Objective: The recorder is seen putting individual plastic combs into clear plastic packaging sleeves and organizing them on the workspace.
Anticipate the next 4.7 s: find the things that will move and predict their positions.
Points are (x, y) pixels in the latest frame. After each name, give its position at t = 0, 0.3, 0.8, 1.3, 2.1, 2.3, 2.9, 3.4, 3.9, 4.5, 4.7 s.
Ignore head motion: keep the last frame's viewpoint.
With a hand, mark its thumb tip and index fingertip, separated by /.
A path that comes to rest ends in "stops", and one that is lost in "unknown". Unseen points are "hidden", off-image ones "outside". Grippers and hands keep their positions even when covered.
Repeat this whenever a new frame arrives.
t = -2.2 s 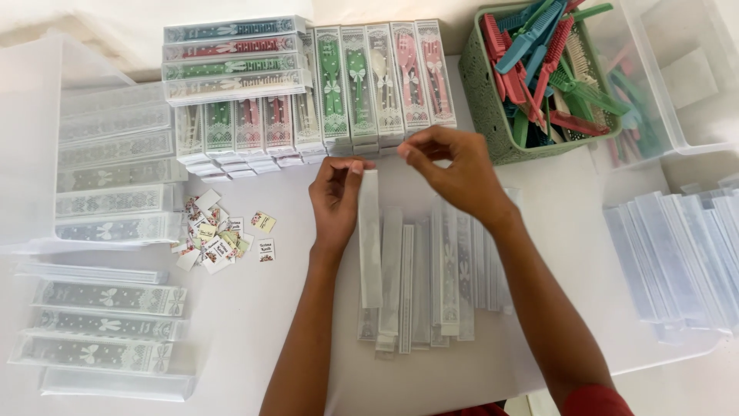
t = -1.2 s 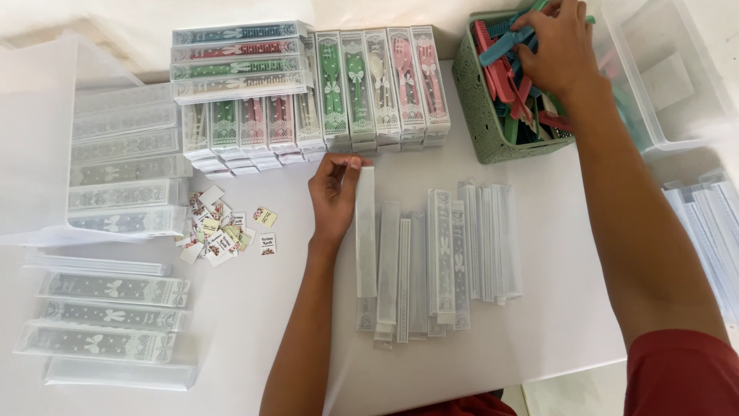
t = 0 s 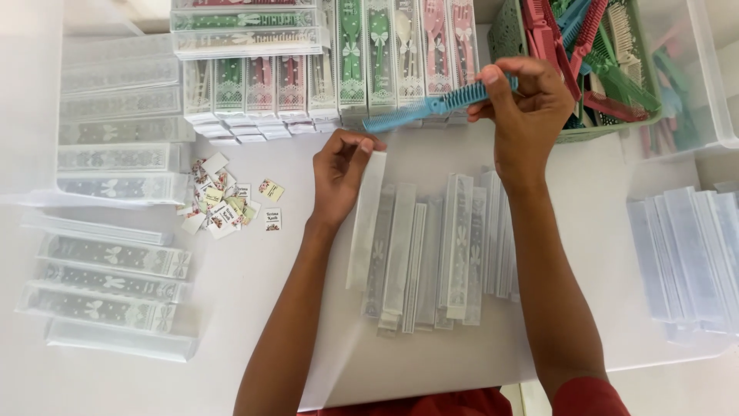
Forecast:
clear plastic packaging sleeve: (365, 221) (369, 212) (367, 212) (369, 210) (368, 211) (368, 211) (365, 207) (363, 202) (367, 205) (367, 202) (366, 196)
blue plastic comb: (439, 105) (447, 89) (428, 104) (396, 141) (379, 168) (375, 181) (365, 205) (363, 204) (367, 208) (367, 205) (366, 198)
left hand: (366, 143)/(370, 146) (368, 142)/(372, 144) (385, 153)/(386, 152) (384, 151)/(385, 149) (376, 146)/(378, 143) (376, 145)/(377, 142) (368, 141)/(368, 136) (346, 139)/(352, 122) (360, 146)/(353, 134) (358, 144)/(345, 127) (361, 144)/(359, 131)
right hand: (491, 70)/(500, 65) (501, 67)/(506, 49) (453, 74)/(476, 42) (413, 109)/(416, 78) (400, 126)/(394, 110) (396, 129)/(390, 121) (381, 152)/(375, 143) (384, 147)/(379, 138) (385, 144)/(376, 134) (383, 153)/(372, 141) (385, 149)/(382, 133)

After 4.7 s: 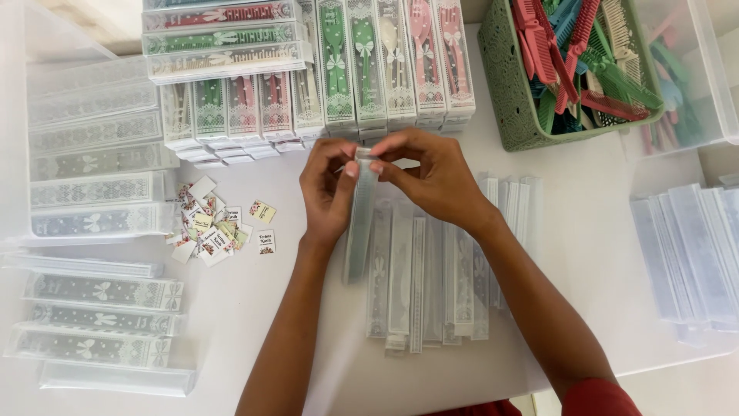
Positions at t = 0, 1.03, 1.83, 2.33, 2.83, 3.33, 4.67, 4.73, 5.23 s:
clear plastic packaging sleeve: (360, 221) (343, 157) (242, 80) (239, 77) (232, 84) stops
blue plastic comb: (360, 223) (341, 157) (245, 80) (242, 77) (232, 85) stops
clear plastic packaging sleeve: (463, 263) (463, 263) (463, 263) (463, 263) (447, 258) (435, 171) (429, 214) (424, 219) (395, 220)
left hand: (351, 163)/(349, 150) (334, 191)/(337, 161) (237, 102)/(248, 86) (226, 99)/(245, 88) (310, 153)/(327, 146) (394, 219)/(392, 176) (391, 167)/(400, 183) (379, 159)/(388, 167) (363, 158)/(370, 146)
right hand: (377, 169)/(373, 152) (476, 164)/(475, 155) (566, 139)/(568, 144) (541, 148)/(548, 149) (448, 188)/(469, 189) (506, 109)/(486, 118) (424, 146)/(421, 117) (414, 153)/(407, 121) (388, 160)/(380, 141)

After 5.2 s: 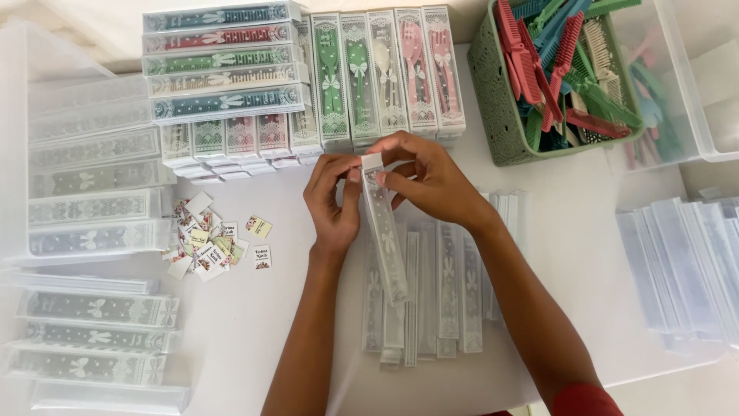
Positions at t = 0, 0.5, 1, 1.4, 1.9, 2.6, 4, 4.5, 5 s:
clear plastic packaging sleeve: (386, 231) (374, 262) (373, 257) (379, 261) (378, 261) (380, 264) (391, 255) (390, 249) (375, 247)
left hand: (354, 171)/(361, 159) (351, 173)/(359, 164) (351, 178)/(357, 165) (352, 179)/(364, 173) (354, 182)/(372, 178) (360, 182)/(365, 184) (372, 170)/(367, 163) (372, 169)/(372, 168) (369, 172)/(365, 171)
right hand: (378, 173)/(370, 155) (380, 182)/(380, 169) (375, 177)/(376, 171) (376, 179)/(378, 171) (379, 178)/(381, 172) (381, 180)/(385, 180) (391, 167)/(397, 164) (385, 169)/(389, 163) (386, 169)/(388, 162)

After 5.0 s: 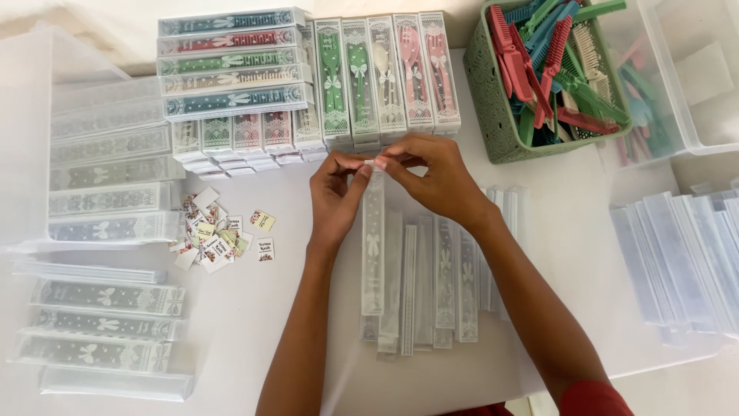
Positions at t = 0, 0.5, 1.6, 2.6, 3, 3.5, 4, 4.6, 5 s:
clear plastic packaging sleeve: (373, 242) (366, 243) (353, 243) (359, 232) (359, 228) stops
green plastic comb: (592, 101) hidden (597, 19) (418, 110) (384, 146) (378, 167) (361, 219) (357, 227) (357, 226)
left hand: (366, 169)/(362, 167) (363, 172)/(359, 174) (357, 173)/(353, 176) (370, 174)/(367, 170) (371, 173)/(367, 167) (368, 169)/(366, 165) (364, 167)/(362, 163) (361, 169)/(361, 163) (346, 162)/(355, 154)
right hand: (382, 163)/(384, 157) (528, 61)/(526, 59) (610, 44)/(620, 15) (438, 102)/(458, 68) (397, 130)/(406, 81) (392, 140)/(388, 103) (378, 154)/(373, 151) (372, 161)/(367, 164) (369, 167)/(364, 160)

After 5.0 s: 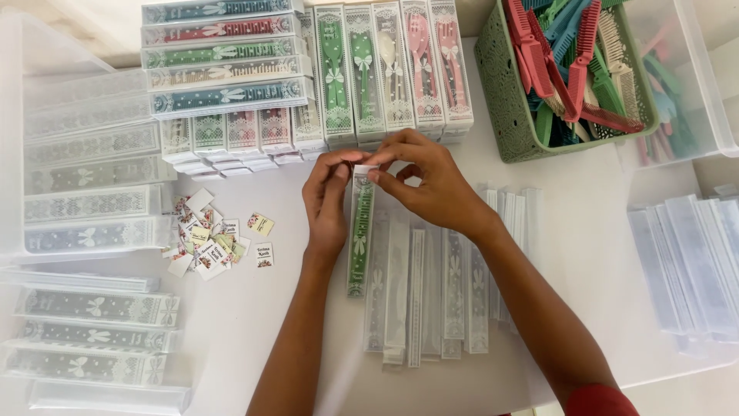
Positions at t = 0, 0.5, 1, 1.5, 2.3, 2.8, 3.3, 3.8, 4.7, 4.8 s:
clear plastic packaging sleeve: (360, 233) (357, 233) (361, 229) (362, 233) (319, 151) (237, 121) (238, 120) (237, 121) (232, 126) (232, 126)
green plastic comb: (360, 237) (357, 235) (361, 232) (362, 235) (321, 151) (242, 121) (245, 119) (242, 120) (232, 127) (232, 127)
clear plastic packaging sleeve: (453, 272) (453, 272) (453, 272) (453, 272) (453, 272) (453, 272) (453, 272) (453, 272) (433, 261) (429, 258)
left hand: (348, 168)/(357, 159) (344, 172)/(354, 162) (347, 169)/(355, 160) (349, 173)/(329, 156) (310, 183)/(317, 148) (226, 149)/(241, 124) (243, 142)/(247, 124) (246, 145)/(241, 118) (385, 195)/(397, 179) (391, 193)/(403, 178)
right hand: (372, 175)/(367, 167) (373, 176)/(362, 161) (377, 171)/(373, 156) (372, 182)/(367, 169) (430, 197)/(428, 191) (569, 155)/(565, 166) (556, 154)/(551, 165) (490, 195)/(494, 189) (429, 190)/(427, 184) (421, 186)/(416, 177)

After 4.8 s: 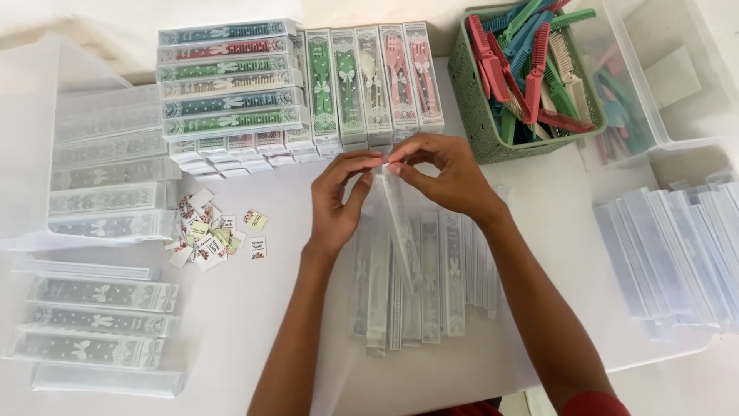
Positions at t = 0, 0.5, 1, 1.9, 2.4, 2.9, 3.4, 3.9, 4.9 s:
clear plastic packaging sleeve: (403, 233) (387, 220) (387, 230) (363, 225) (351, 221) (352, 230) stops
cream plastic comb: (570, 76) (570, 76) (570, 76) (570, 76) (570, 76) (570, 76) (562, 46) (578, 61) (394, 113)
left hand: (369, 176)/(379, 162) (350, 173)/(362, 165) (359, 175)/(361, 167) (360, 162)/(363, 159) (353, 161)/(351, 164) (357, 166)/(352, 168) (358, 167)/(353, 170) (353, 170)/(348, 174) (364, 177)/(363, 178)
right hand: (395, 169)/(391, 161) (380, 165)/(380, 160) (375, 165)/(378, 160) (372, 159)/(370, 152) (391, 144)/(392, 136) (569, 44)/(578, 37) (553, 55)/(583, 56) (623, 2)/outside (419, 102)/(440, 80)

